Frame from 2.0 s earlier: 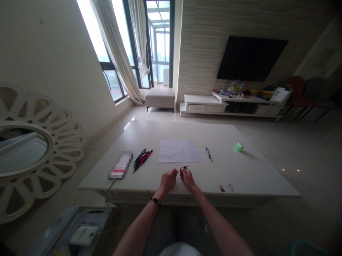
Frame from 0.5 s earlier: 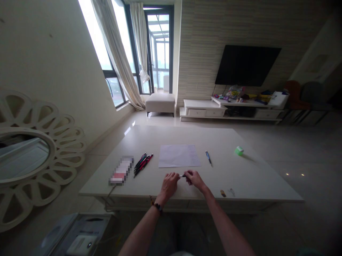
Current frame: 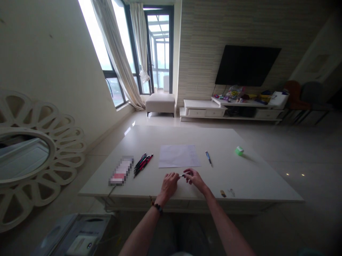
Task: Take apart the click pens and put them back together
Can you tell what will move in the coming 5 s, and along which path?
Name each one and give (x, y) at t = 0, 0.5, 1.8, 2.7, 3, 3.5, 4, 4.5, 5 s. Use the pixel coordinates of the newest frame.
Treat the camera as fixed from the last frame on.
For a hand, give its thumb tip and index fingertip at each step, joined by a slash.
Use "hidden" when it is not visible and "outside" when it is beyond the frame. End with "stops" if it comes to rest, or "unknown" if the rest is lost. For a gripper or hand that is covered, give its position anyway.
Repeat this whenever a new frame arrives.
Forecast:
left hand: (179, 178)/(179, 179) (178, 177)/(179, 177) (178, 177)/(178, 180) (177, 177)/(178, 179) (177, 176)/(178, 179) (177, 177)/(179, 178) (178, 176)/(178, 178) (178, 169)/(178, 171) (156, 176)/(155, 179)
right hand: (185, 173)/(184, 173) (192, 168)/(193, 166) (195, 166)/(196, 157) (188, 163)/(187, 167) (191, 172)/(192, 173) (179, 169)/(177, 172) (185, 169)/(185, 172) (207, 172)/(205, 174) (209, 171)/(206, 172)

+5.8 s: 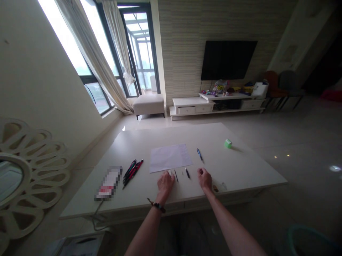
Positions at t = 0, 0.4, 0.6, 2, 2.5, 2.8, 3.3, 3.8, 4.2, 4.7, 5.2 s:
black pen grip section: (188, 173) (188, 173) (188, 173) hidden hidden hidden hidden hidden hidden (187, 174) (181, 167)
small pen spring: (182, 173) (182, 173) hidden hidden (181, 173) (179, 169) (178, 168) (178, 168) (175, 171) hidden hidden
right hand: (200, 169)/(199, 171) (186, 174)/(186, 175) (177, 181)/(177, 179) (175, 171)/(174, 169) (182, 174)/(182, 174) (179, 169)/(179, 167) (179, 167)/(179, 166) (178, 168)/(178, 167) (174, 172)/(174, 171) (186, 171)/(188, 172) (183, 165)/(184, 166)

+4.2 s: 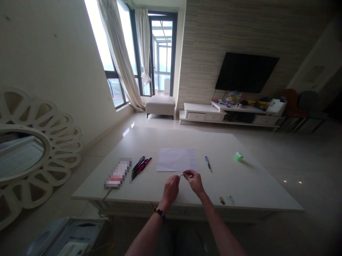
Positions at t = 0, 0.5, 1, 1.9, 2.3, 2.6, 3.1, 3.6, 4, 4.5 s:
black pen grip section: hidden (194, 179) (191, 170) hidden hidden hidden hidden hidden hidden hidden
right hand: (183, 174)/(183, 174) (193, 176)/(195, 178) (193, 168)/(193, 170) (184, 174)/(185, 177) (186, 176)/(189, 185) (187, 175)/(189, 184) (189, 176)/(190, 182) (188, 178)/(188, 184) (188, 178)/(190, 186) (188, 179)/(191, 186)

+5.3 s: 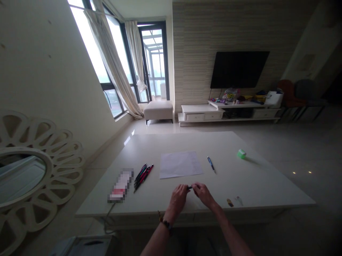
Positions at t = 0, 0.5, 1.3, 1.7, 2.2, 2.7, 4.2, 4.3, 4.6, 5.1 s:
white click pen: (189, 188) (188, 185) (210, 174) (207, 160) (202, 159) (200, 158) (203, 163) (206, 162) (207, 162) (205, 160)
left hand: (188, 191)/(189, 191) (187, 188)/(188, 187) (181, 186)/(183, 180) (171, 182)/(172, 172) stops
right hand: (193, 184)/(196, 193) (194, 184)/(195, 191) (214, 164)/(211, 169) (212, 152)/(211, 159) (205, 151)/(202, 154) (202, 151)/(196, 154) (198, 163)/(197, 166) (198, 163)/(197, 166) (199, 160)/(197, 161) (203, 160)/(206, 154)

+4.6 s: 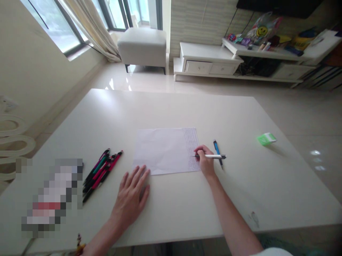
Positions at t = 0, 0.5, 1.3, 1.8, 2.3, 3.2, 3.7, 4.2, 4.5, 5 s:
white click pen: (212, 156) (212, 156) (220, 162) stops
red click pen: (101, 174) (101, 173) (101, 172) (103, 170) (144, 187) (175, 191) (170, 193) (171, 190) (169, 190) (169, 192)
left hand: (147, 187)/(151, 170) (145, 189)/(149, 173) (90, 197)/(91, 191) (90, 194)/(89, 192) (143, 218)/(144, 208) (167, 223)/(180, 214) (166, 214)/(171, 212) (165, 209)/(171, 206) (162, 210)/(169, 207) (163, 212)/(169, 208)
right hand: (198, 152)/(195, 152) (208, 158)/(214, 144) (238, 173)/(233, 167) (241, 186)/(234, 179) (187, 223)/(178, 227) (180, 203)/(183, 217) (178, 213)/(179, 212) (175, 206)/(177, 201) (173, 208)/(175, 203) (173, 210)/(175, 204)

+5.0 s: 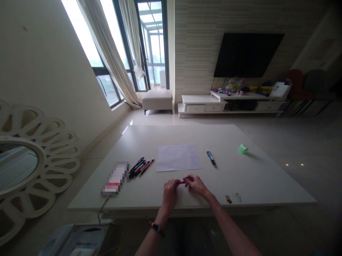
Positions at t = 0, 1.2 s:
right hand: (184, 181)/(185, 182) (194, 167)/(194, 166)

